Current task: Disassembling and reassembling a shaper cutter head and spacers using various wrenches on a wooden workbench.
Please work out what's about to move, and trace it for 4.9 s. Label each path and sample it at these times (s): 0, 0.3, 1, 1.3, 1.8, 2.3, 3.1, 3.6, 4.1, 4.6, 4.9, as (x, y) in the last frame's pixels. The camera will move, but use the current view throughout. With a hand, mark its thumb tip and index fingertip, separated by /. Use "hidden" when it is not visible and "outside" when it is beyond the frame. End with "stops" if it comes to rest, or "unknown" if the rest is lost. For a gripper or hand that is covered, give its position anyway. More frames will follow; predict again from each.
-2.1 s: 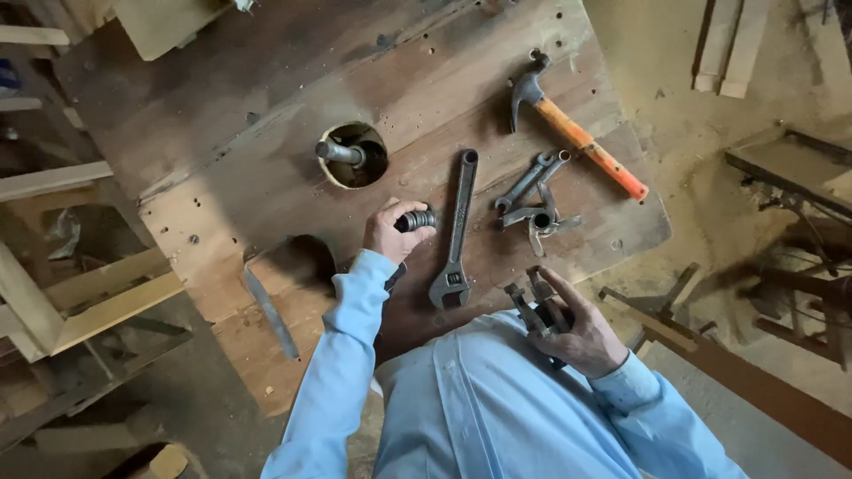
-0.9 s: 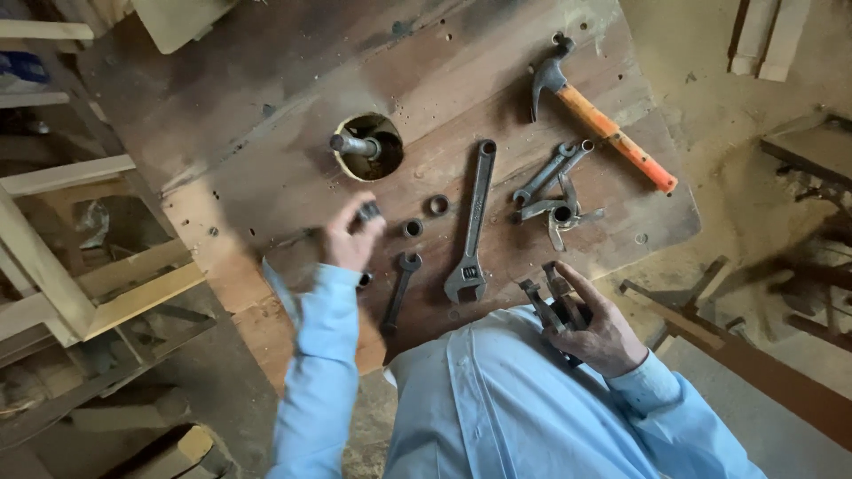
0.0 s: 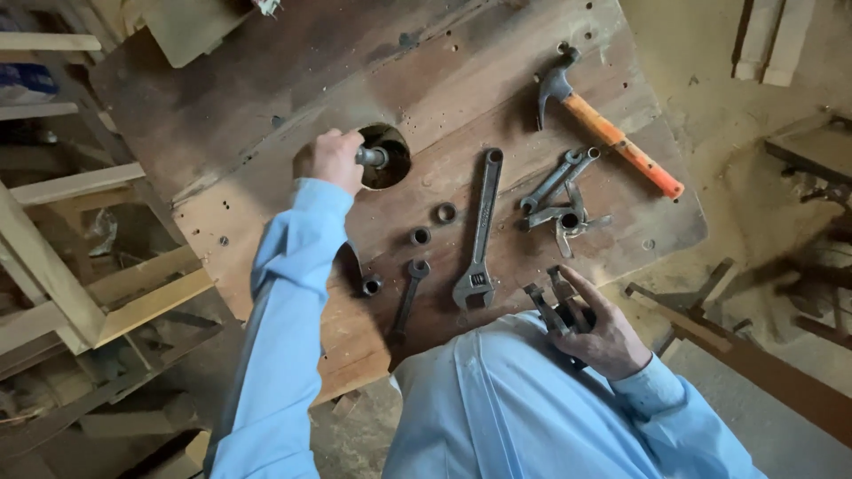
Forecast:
dark multi-blade cutter head: (563, 311) (565, 310) (559, 313) (564, 316) (561, 313) (565, 313) (568, 313) (567, 313) (529, 258) (338, 176) (319, 156)
tall steel spacer sleeve: (421, 237) (421, 237) (421, 237) (420, 237) (419, 238) (420, 240) (344, 156) (377, 162) (377, 162) hidden hidden
dark steel spacer collar: (359, 156) (380, 159) (380, 159) (380, 159) (380, 159) (380, 159) (380, 159) hidden hidden hidden hidden
left hand: (356, 168)/(360, 144) (349, 173)/(339, 124) (435, 253)/(420, 216) (444, 244)/(430, 209) (423, 247)/(410, 225) (430, 250)/(424, 227) (356, 164)/(336, 141) (373, 201)/(351, 180) (442, 279)/(447, 251) (315, 212)/(319, 172) (296, 181)/(327, 174)
right hand: (541, 346)/(548, 267) (543, 344)/(551, 267) (539, 342)/(543, 264) (545, 345)/(549, 268) (546, 347)/(546, 271) (550, 344)/(551, 269) (544, 341)/(549, 266) (545, 343)/(552, 270) (504, 304)/(509, 230) (350, 225)/(294, 171) (321, 192)/(286, 177)

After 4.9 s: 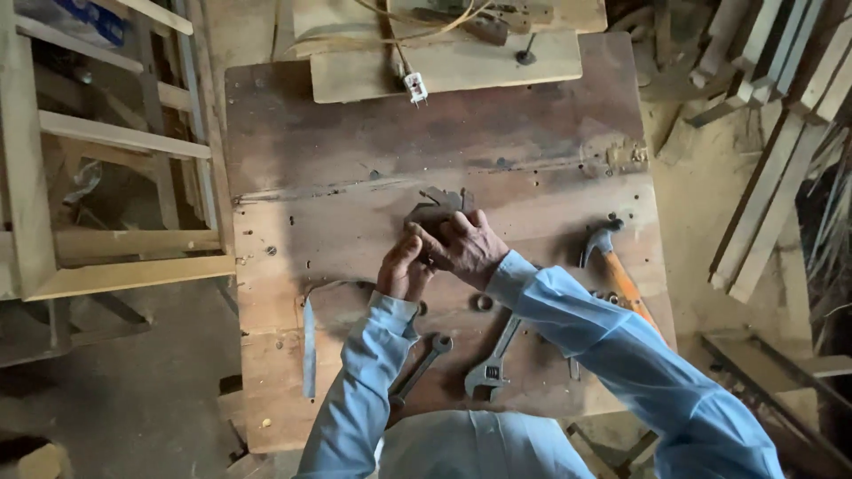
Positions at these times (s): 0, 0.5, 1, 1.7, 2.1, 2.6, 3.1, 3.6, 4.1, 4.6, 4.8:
left hand: (417, 231)/(437, 235) (402, 216)/(427, 215) (410, 213)/(432, 226) (415, 229)/(439, 240) (423, 227)/(436, 233) (428, 226)/(429, 221) (435, 226)/(431, 224) (402, 255)/(393, 244) (423, 257)/(415, 243) (411, 257)/(410, 237) (412, 257)/(409, 236)
right hand: (431, 248)/(411, 225) (433, 240)/(407, 225) (440, 245)/(413, 228) (439, 247)/(423, 231) (432, 252)/(438, 240) (446, 250)/(438, 236) (456, 250)/(448, 243) (482, 259)/(493, 226) (467, 253)/(470, 231) (466, 256)/(468, 240) (465, 257)/(467, 241)

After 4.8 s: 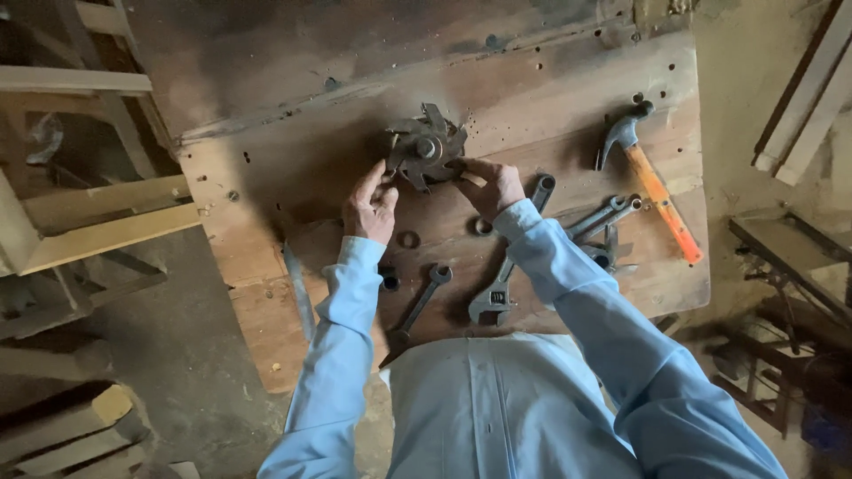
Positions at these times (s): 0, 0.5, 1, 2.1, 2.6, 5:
left hand: (393, 187)/(386, 162) (374, 258)/(382, 249) (414, 256)/(405, 238) (409, 250)/(405, 231) (414, 253)/(411, 233) (496, 334)/(519, 325)
right hand: (454, 179)/(455, 159) (503, 312)/(497, 303) (550, 313)/(551, 307) (547, 309)/(548, 301) (544, 305)/(548, 299) unknown

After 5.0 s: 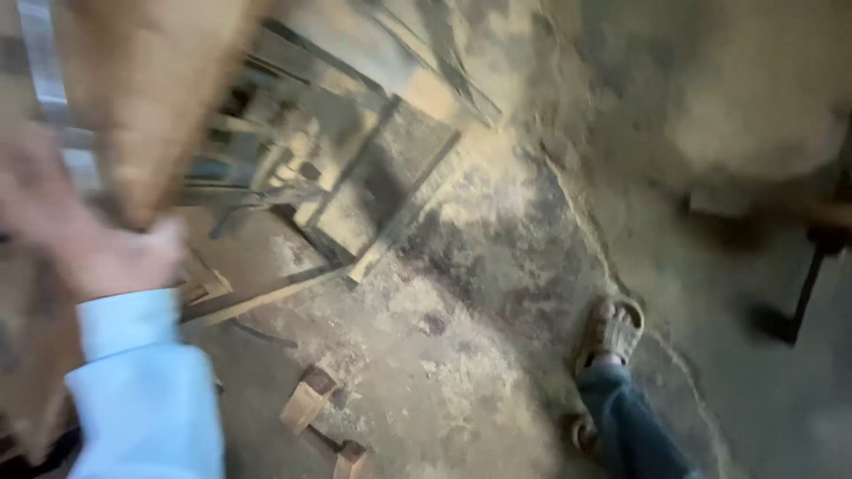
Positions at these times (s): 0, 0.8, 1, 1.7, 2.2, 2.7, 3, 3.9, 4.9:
left hand: (170, 211)/(40, 133) (226, 192)/(100, 96) (195, 202)/(62, 106) outside outside/(10, 54) outside outside outside outside

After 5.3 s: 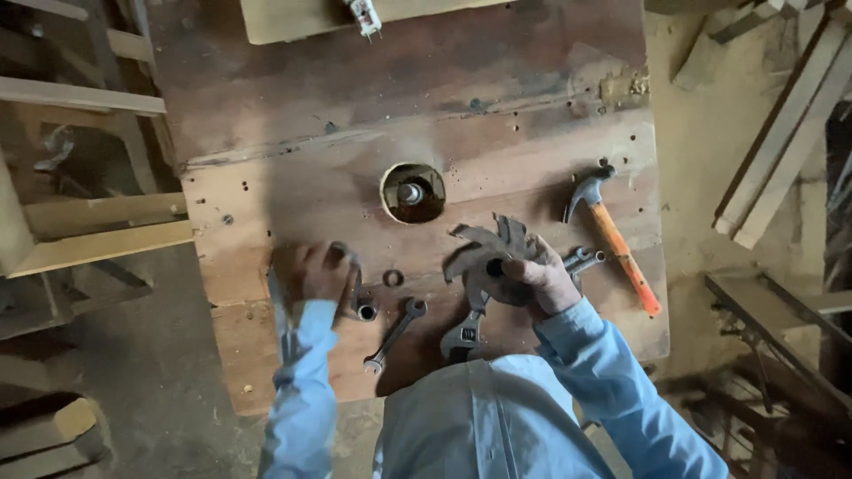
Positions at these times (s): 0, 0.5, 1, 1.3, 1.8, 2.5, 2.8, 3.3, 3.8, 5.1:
dark multi-blade cutter head: (494, 263) (491, 251) (536, 265) (563, 281) (601, 301) (426, 216) (402, 195) (402, 195) (410, 196) (411, 195)
short steel spacer ring: (456, 265) (454, 267) (452, 269) (401, 224) (393, 196) hidden hidden hidden hidden hidden
tall steel spacer sleeve: (337, 253) (309, 281) stops
left hand: (348, 260)/(336, 255) (341, 280)/(314, 274) (461, 275)/(460, 265) (413, 222)/(400, 208) (412, 210)/(386, 169) (415, 222)/(395, 197) (399, 200)/(383, 183) (398, 203)/(379, 182) (405, 198)/(393, 190) (319, 278)/(306, 265)
right hand: (494, 260)/(506, 245) (493, 247)/(500, 230) (549, 265)/(551, 240) (570, 283)/(574, 263) (608, 298)/(608, 274) (436, 216)/(456, 205) (404, 190)/(429, 180) (411, 189)/(430, 185) (418, 187)/(429, 188) (514, 369)/(517, 361)

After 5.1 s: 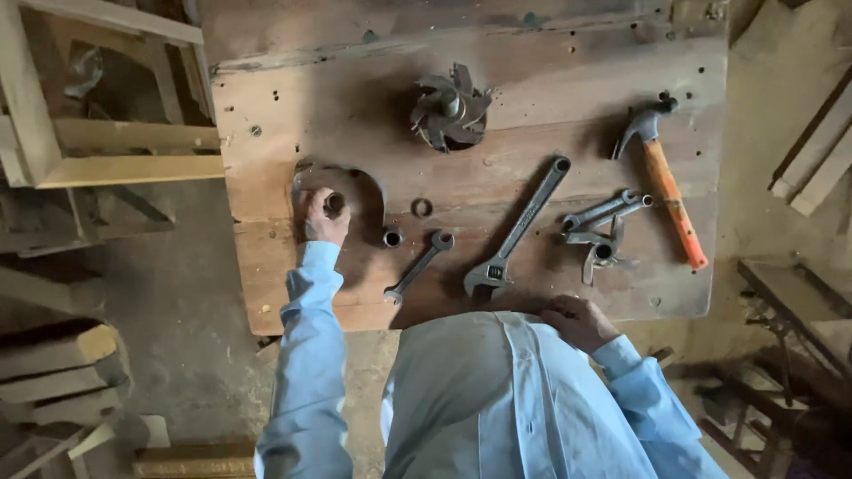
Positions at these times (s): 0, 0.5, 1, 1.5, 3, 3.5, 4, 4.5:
tall steel spacer sleeve: (333, 205) (422, 208) (431, 101) (425, 101) (456, 107) hidden hidden hidden
thin steel spacer ring: (421, 208) (425, 213) (445, 99) (440, 107) hidden hidden hidden hidden
steel spindle nut: (393, 238) (393, 238) (393, 238) (393, 238) (441, 96) (436, 90) (442, 91) (448, 93)
left hand: (344, 205)/(332, 190) (426, 220)/(423, 199) (436, 109)/(433, 86) (441, 125)/(420, 75) (450, 110)/(458, 86) (467, 97)/(414, 86) (463, 103)/(425, 84) (468, 104)/(444, 83)
right hand: (539, 311)/(542, 306) (550, 310)/(551, 303) (548, 300)/(549, 299) (553, 300)/(550, 298) (560, 294)/(555, 305) stops

